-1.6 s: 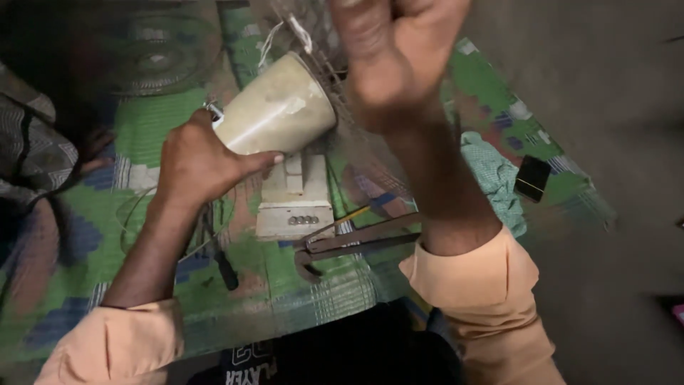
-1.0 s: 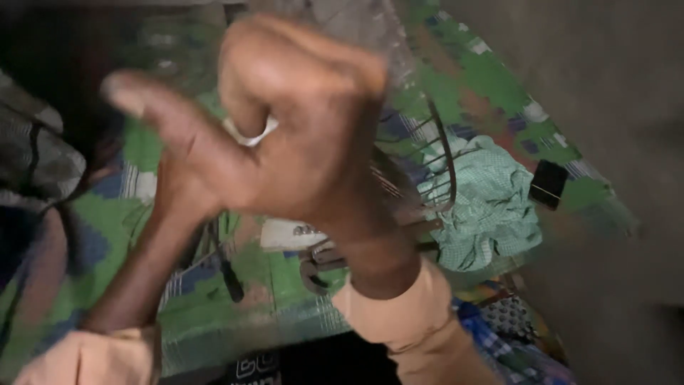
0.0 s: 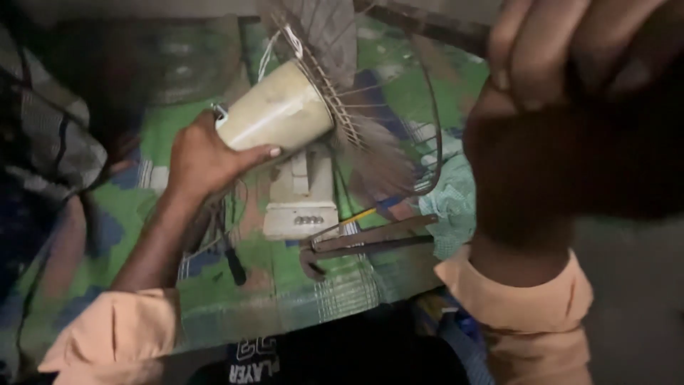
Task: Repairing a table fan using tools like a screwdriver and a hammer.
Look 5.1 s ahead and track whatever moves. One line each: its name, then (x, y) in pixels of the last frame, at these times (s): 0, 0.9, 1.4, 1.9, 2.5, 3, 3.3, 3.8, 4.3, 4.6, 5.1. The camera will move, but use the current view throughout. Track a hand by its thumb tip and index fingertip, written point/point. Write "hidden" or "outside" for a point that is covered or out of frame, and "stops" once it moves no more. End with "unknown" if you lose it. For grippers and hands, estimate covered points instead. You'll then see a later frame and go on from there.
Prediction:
table fan with wire guard: (326, 112) (298, 116) (350, 118) (295, 126) (278, 139) (299, 131) (305, 122) (302, 119) (292, 120) (294, 130) (267, 128)
long flat metal file: (427, 24) (375, 243) (316, 298) (324, 284) (333, 285) (353, 291) (358, 287) (414, 291) hidden hidden hidden
left hand: (272, 153)/(221, 124) (251, 161)/(180, 112) (328, 140)/(273, 31) (346, 142)/(330, 47) (264, 154)/(199, 63) (271, 173)/(244, 90) (269, 173)/(236, 92) (263, 167)/(232, 86) (257, 165)/(234, 85) (243, 173)/(241, 82) (82, 182)/(130, 141)
right hand: (232, 253)/(314, 236) (464, 260)/(456, 251) (387, 236)/(377, 221) (373, 223)/(359, 211) (357, 236)/(361, 211) (375, 226)/(380, 212) (378, 224)/(382, 217) (439, 225)/(449, 196) (394, 163)/(415, 177) (372, 216)/(373, 216) (268, 297)/(284, 269)

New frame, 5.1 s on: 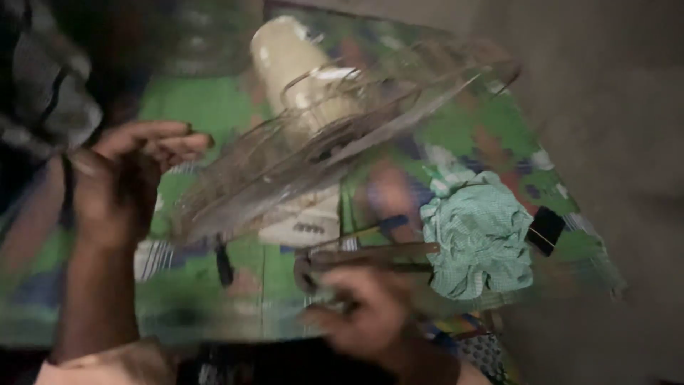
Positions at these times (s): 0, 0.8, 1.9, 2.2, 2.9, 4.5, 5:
table fan with wire guard: (326, 134) (324, 137) (315, 139) (316, 142) (312, 133) (282, 149) (292, 151)
long flat metal file: hidden (452, 268) (415, 208) (417, 208) (436, 214) (391, 261) (379, 267)
left hand: (139, 166)/(181, 125) (173, 169)/(173, 160) (173, 158)/(166, 132) (173, 160)/(170, 138) (173, 165)/(170, 152) (47, 108)/(72, 101) unknown
right hand: (311, 311)/(328, 284) (507, 170)/(506, 173) (469, 187)/(465, 188) (453, 198)/(455, 197) (480, 240)/(477, 240) (440, 294)/(430, 278) (424, 296)/(412, 282)

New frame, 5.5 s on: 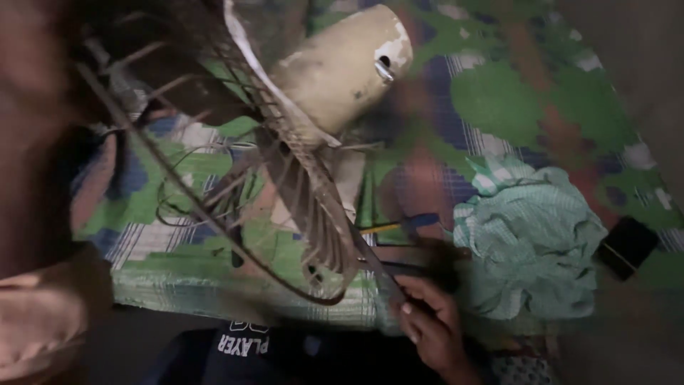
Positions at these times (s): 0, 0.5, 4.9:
table fan with wire guard: (294, 137) (297, 144) (321, 98)
long flat metal file: (379, 272) (393, 284) (401, 243)
right hand: (406, 306)/(397, 283) (406, 304)/(399, 284) (509, 221)/(472, 228)

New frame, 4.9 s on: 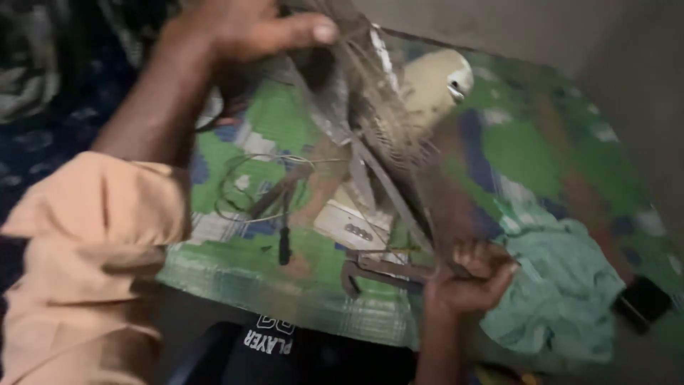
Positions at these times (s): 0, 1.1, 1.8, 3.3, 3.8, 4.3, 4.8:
table fan with wire guard: (374, 134) (361, 146) (381, 151) (369, 151) (369, 144) (374, 144) (356, 146)
left hand: (319, 44)/outside (422, 278)/(419, 257) (422, 274)/(428, 261) (414, 273)/(415, 262) (392, 283)/(392, 271) (371, 279)/(372, 266) (378, 285)/(388, 262)
right hand: (518, 264)/(484, 266) (517, 233)/(492, 240) (552, 255)/(539, 249) (539, 244)/(523, 261) (479, 254)/(481, 280) (411, 263)/(413, 257) (428, 261)/(426, 271)

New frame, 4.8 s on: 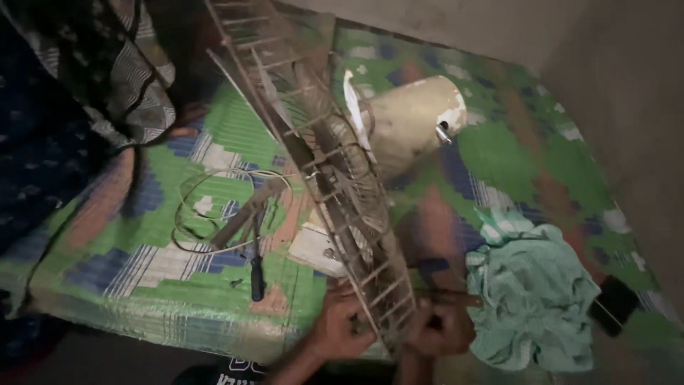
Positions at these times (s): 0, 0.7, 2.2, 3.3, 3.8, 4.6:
table fan with wire guard: (347, 166) (357, 170) (364, 161) (368, 170) stops
long flat metal file: hidden (462, 314) (489, 328) (444, 246) (438, 232) (430, 229)
left hand: (373, 326)/(384, 300) (400, 313)/(399, 304) (356, 297)/(350, 260) (215, 101)/(233, 55) (256, 98)/(236, 69) (254, 89)/(231, 63)
right hand: (427, 294)/(423, 303) (458, 357)/(456, 378) (511, 380)/outside (468, 280)/(469, 280) (457, 261)/(459, 256) (448, 259)/(450, 250)

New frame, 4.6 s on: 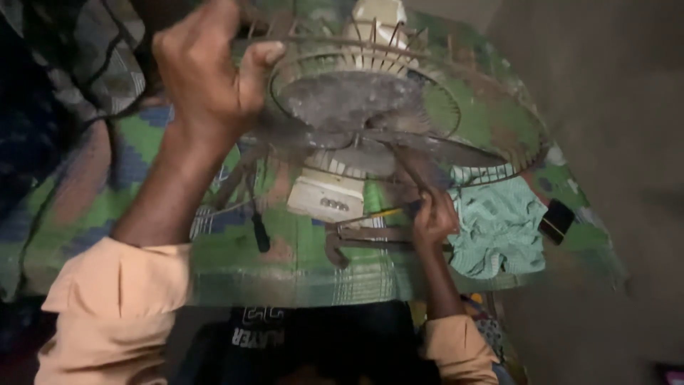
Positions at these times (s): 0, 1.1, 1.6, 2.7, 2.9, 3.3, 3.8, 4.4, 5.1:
table fan with wire guard: (358, 115) (354, 115) (351, 125) (353, 130) (348, 123) (351, 134) (354, 144) (357, 151) (337, 117)
long flat metal file: (411, 171) (401, 161) (390, 170) (392, 164) (387, 159) (378, 167) (365, 175) (397, 190) (420, 243)
left hand: (281, 47)/(248, 30) (334, 116)/(287, 14) (430, 53)/(394, 24) (432, 111)/(400, 43) (435, 106)/(409, 23) (445, 112)/(396, 40) (454, 110)/(383, 57) (448, 134)/(394, 65) (262, 89)/(228, 56)
right hand: (429, 193)/(430, 186) (411, 177)/(420, 178) (404, 193)/(403, 166) (412, 193)/(405, 166) (411, 194)/(400, 167) (394, 204)/(395, 170) (349, 230)/(380, 180) (421, 215)/(418, 196) (440, 285)/(435, 271)

